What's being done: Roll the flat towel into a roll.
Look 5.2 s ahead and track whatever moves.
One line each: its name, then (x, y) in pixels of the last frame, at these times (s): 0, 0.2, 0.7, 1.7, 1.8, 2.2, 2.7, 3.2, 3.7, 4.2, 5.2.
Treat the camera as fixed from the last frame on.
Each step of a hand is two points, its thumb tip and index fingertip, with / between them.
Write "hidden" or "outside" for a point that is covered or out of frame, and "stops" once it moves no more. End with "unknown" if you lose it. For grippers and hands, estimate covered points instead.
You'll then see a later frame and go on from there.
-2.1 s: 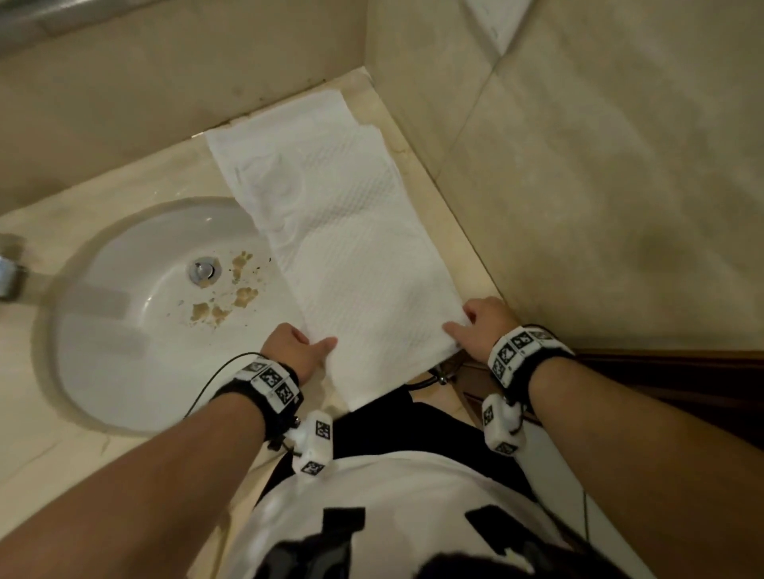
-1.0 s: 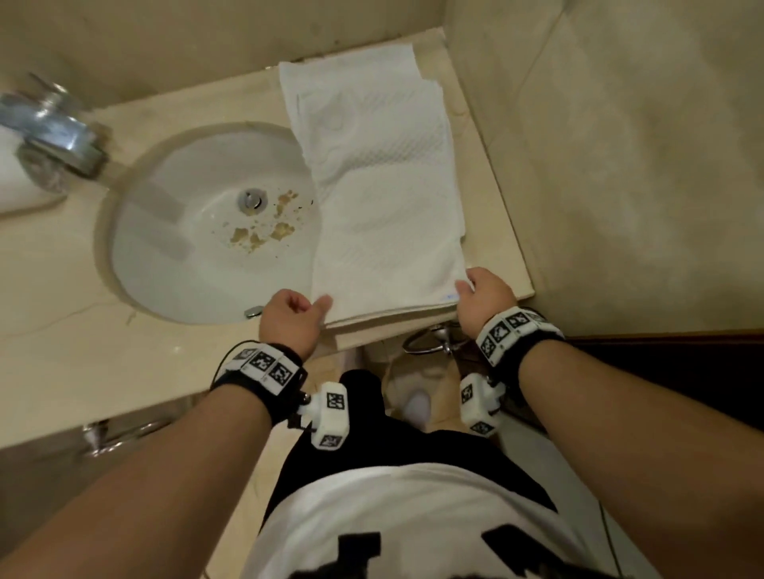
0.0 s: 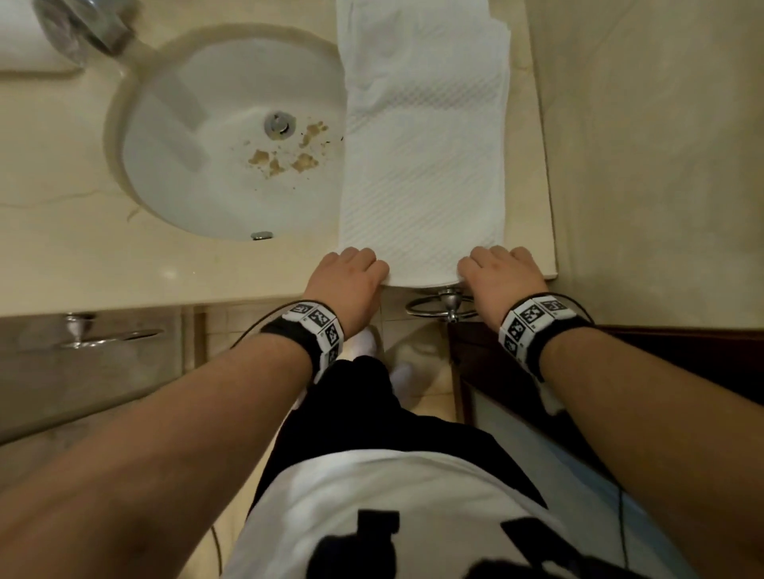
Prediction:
white textured towel: (424, 134) (425, 124) (423, 119) (422, 120) (422, 120) (425, 120) (424, 123) (426, 116) (427, 118) (428, 118) (422, 123)
left hand: (370, 297)/(373, 284) (370, 275)/(364, 275) (363, 263)/(357, 248) (388, 317)/(399, 290) (388, 312)/(396, 281) (379, 288)/(390, 265) (385, 290)/(384, 278) (356, 295)/(379, 267) (360, 289)/(376, 270) (360, 276)/(382, 258) (353, 266)/(368, 262)
right hand: (485, 284)/(470, 277) (473, 270)/(475, 269) (465, 266)/(482, 253) (424, 255)/(459, 251) (424, 255)/(459, 252) (447, 276)/(469, 276) (474, 299)/(470, 289) (477, 261)/(466, 261) (456, 301)/(450, 280) (470, 302)/(464, 279) (468, 258)/(465, 254)

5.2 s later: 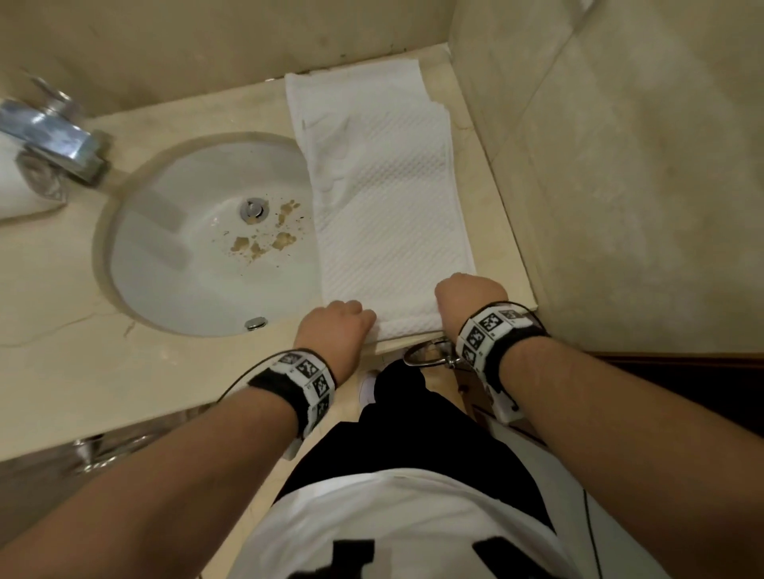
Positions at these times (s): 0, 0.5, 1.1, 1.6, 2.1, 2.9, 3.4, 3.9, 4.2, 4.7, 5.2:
white textured towel: (384, 201) (385, 201) (382, 190) (383, 186) (380, 182) (378, 172) (379, 170) (380, 196) (377, 197) (377, 192) (378, 187)
left hand: (346, 340)/(359, 333) (349, 370)/(355, 358) (354, 305)/(361, 299) (348, 364)/(359, 334) (348, 317)/(364, 292) (348, 289)/(364, 274) (348, 300)/(355, 276) (357, 368)/(367, 338) (365, 342)/(373, 320) (364, 305)/(370, 296) (369, 282)/(355, 272)
right hand: (451, 311)/(448, 306) (470, 356)/(460, 347) (449, 297)/(441, 292) (467, 335)/(454, 320) (459, 314)/(446, 303) (437, 258)/(431, 250) (447, 275)/(436, 260) (456, 324)/(446, 304) (459, 333)/(446, 308) (456, 309)/(443, 291) (448, 300)/(441, 287)

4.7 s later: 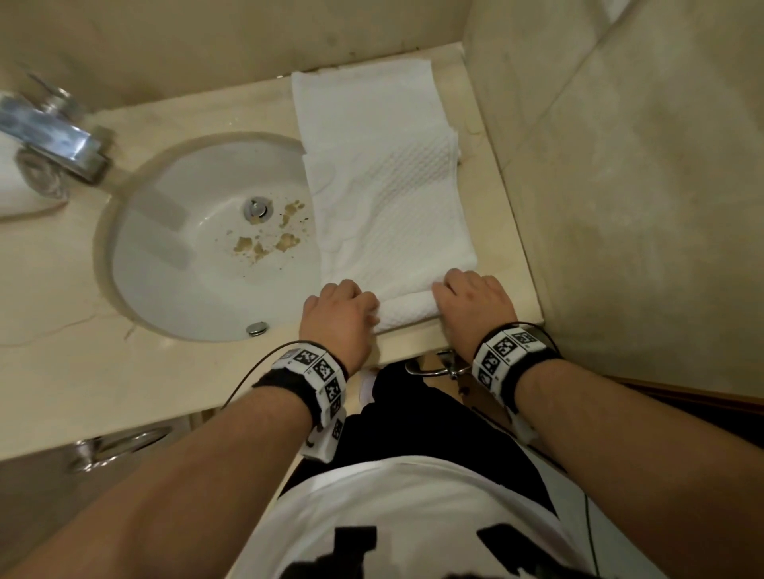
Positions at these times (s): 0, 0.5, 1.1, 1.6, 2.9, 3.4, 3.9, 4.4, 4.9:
white textured towel: (384, 201) (386, 196) (384, 187) (385, 184) (381, 170) (399, 209) (394, 208) (391, 195) (389, 178)
left hand: (368, 316)/(374, 306) (374, 293)/(360, 282) (374, 332)/(376, 293) (407, 323)/(380, 259) (368, 282)/(372, 247) (399, 357)/(393, 320) (405, 334)/(391, 296) (405, 328)/(397, 293) (408, 282)/(387, 254)
right hand: (462, 323)/(449, 304) (453, 314)/(447, 300) (422, 287)/(435, 279) (439, 301)/(430, 271) (434, 271)/(421, 241) (450, 327)/(439, 299) (447, 349)/(431, 297) (439, 318)/(421, 271) (435, 296)/(418, 254)

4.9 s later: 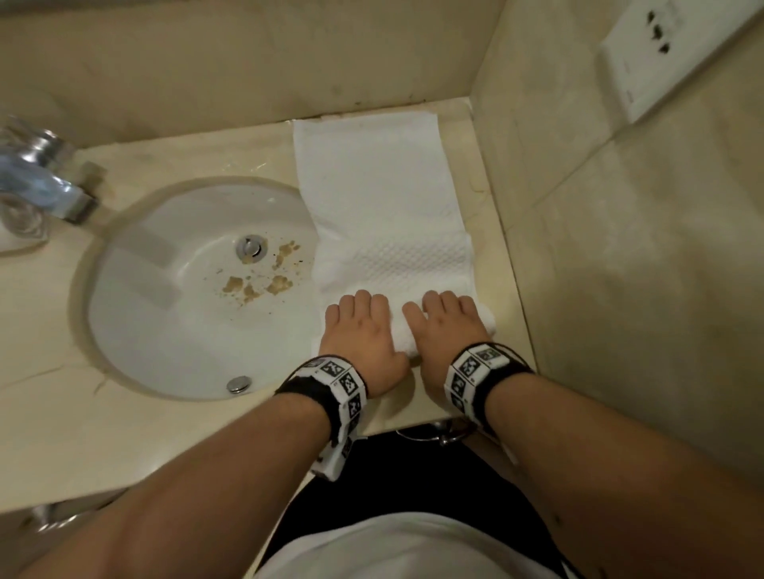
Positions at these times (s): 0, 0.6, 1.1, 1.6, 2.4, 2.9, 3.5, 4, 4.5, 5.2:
white textured towel: (388, 239) (388, 233) (398, 271) (402, 295) (405, 287) (409, 313) (407, 302) (407, 293) (401, 280) (408, 316)
left hand: (401, 351)/(381, 318) (377, 336)/(383, 296) (410, 392)/(399, 345) (409, 443)/(402, 385) (395, 399)/(393, 355) (425, 410)/(398, 361) (411, 402)/(405, 350) (419, 381)/(403, 331) (395, 353)/(387, 301) (414, 395)/(395, 332)
right hand: (430, 366)/(413, 318) (436, 344)/(411, 292) (447, 393)/(425, 340) (431, 397)/(430, 355) (436, 392)/(424, 341) (431, 442)/(431, 383) (424, 391)/(419, 339) (437, 394)/(420, 333) (405, 343)/(415, 300) (422, 391)/(411, 335)

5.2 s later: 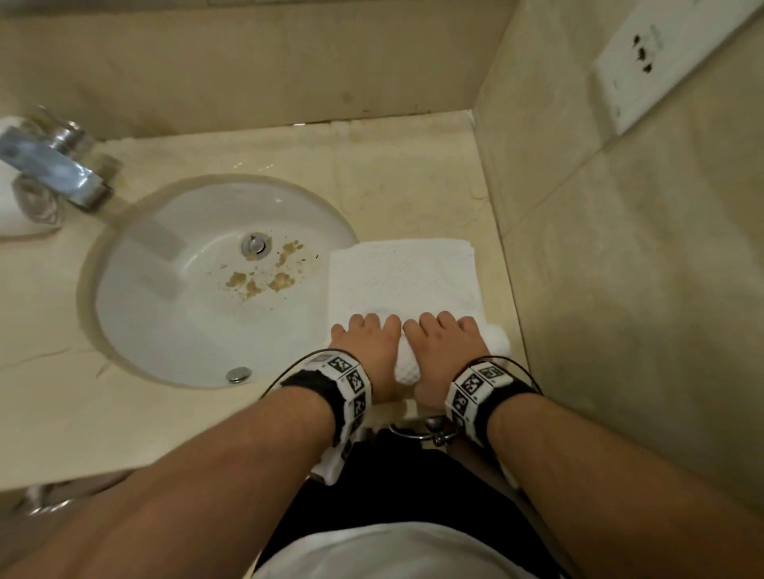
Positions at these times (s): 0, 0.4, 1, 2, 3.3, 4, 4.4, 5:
white textured towel: (406, 313) (411, 331) (413, 331) (414, 350) (413, 316) (420, 312) (419, 319) (329, 373)
left hand: (410, 389)/(393, 328) (383, 417)/(386, 355) (394, 392)/(385, 335) (387, 396)/(393, 337) (364, 274)/(347, 313) (374, 266)/(351, 304) (365, 278)/(349, 310) (252, 353)/(253, 368)
right hand: (417, 386)/(408, 331) (419, 378)/(413, 342) (438, 408)/(419, 334) (411, 427)/(420, 339) (424, 347)/(415, 289) (465, 307)/(504, 321) (474, 291)/(481, 320) (394, 334)/(405, 352)

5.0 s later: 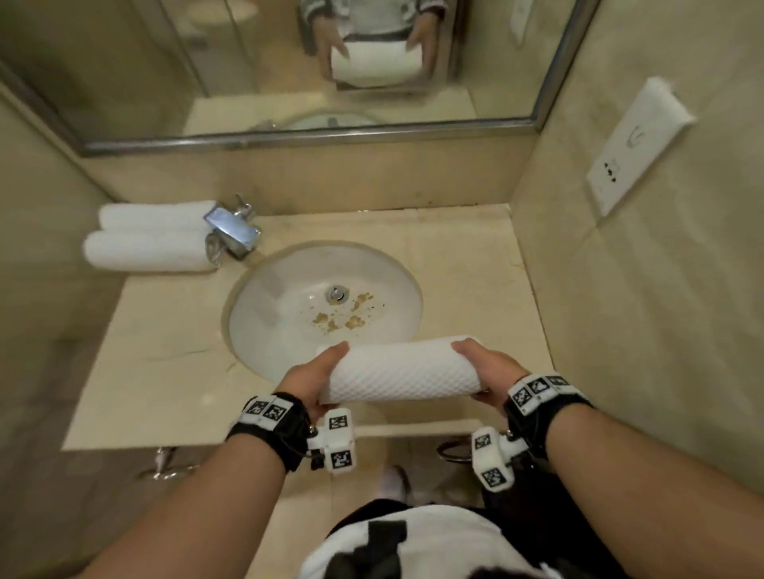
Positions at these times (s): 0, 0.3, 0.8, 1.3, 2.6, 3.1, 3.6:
white textured towel: (401, 370) (352, 390) (260, 423) (110, 417) (142, 281) (130, 270) (138, 267)
left hand: (355, 344)/(345, 365) (282, 377)/(283, 400) (157, 435)/(155, 453) outside (88, 271)/(83, 266) (149, 290)/(125, 251) (158, 286)/(135, 245)
right hand: (450, 344)/(457, 363) (400, 350)/(411, 363) (305, 371)/(321, 371) (173, 368)/(192, 360) (171, 278)/(213, 265) (145, 286)/(136, 252) (159, 289)/(142, 242)

